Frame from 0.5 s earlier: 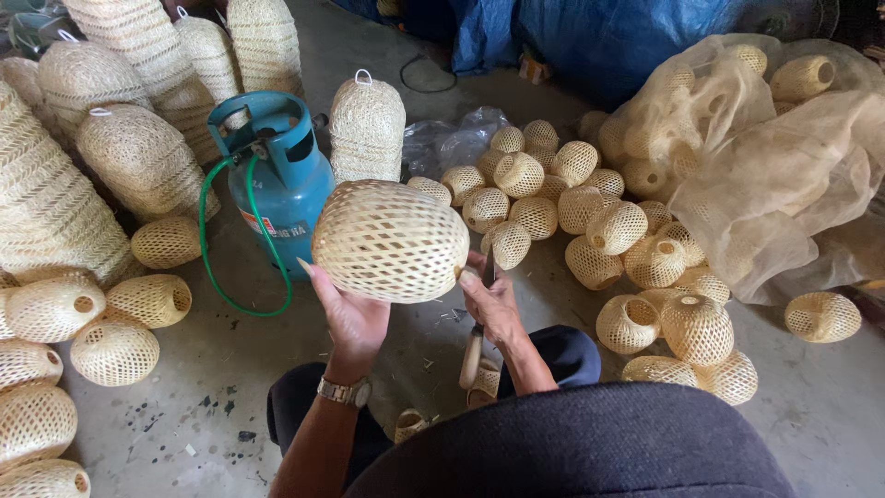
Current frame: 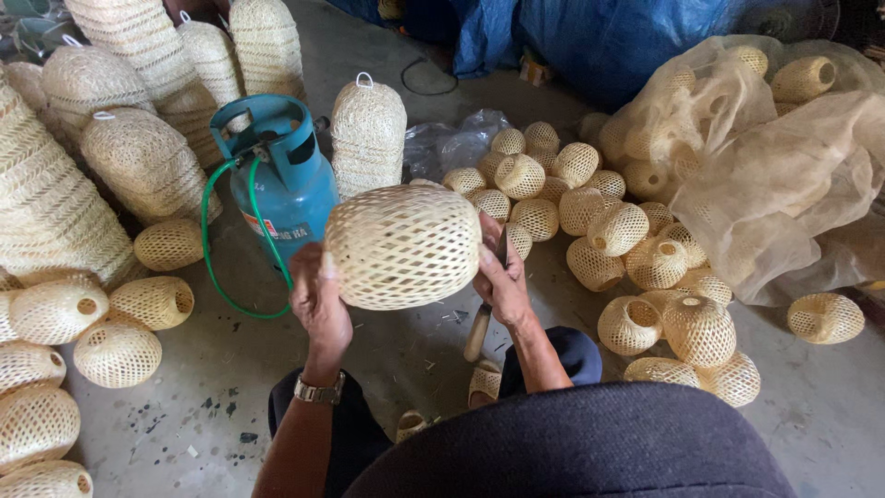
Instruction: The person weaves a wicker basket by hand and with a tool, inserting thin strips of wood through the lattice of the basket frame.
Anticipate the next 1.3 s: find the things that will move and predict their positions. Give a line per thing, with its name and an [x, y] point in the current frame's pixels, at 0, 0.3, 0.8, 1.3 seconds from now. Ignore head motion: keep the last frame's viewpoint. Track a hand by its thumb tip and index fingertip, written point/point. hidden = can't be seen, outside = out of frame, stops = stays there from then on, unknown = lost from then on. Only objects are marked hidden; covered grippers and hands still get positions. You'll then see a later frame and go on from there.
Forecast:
knife with wooden handle: [488, 293] [489, 299] [487, 303] [511, 282]
left hand: [328, 262]/[327, 251] [316, 252]/[327, 213] [325, 250]/[331, 213] [335, 254]/[347, 218]
right hand: [483, 252]/[483, 217] [484, 243]/[470, 221] [482, 243]/[466, 225] [477, 295]/[490, 224]

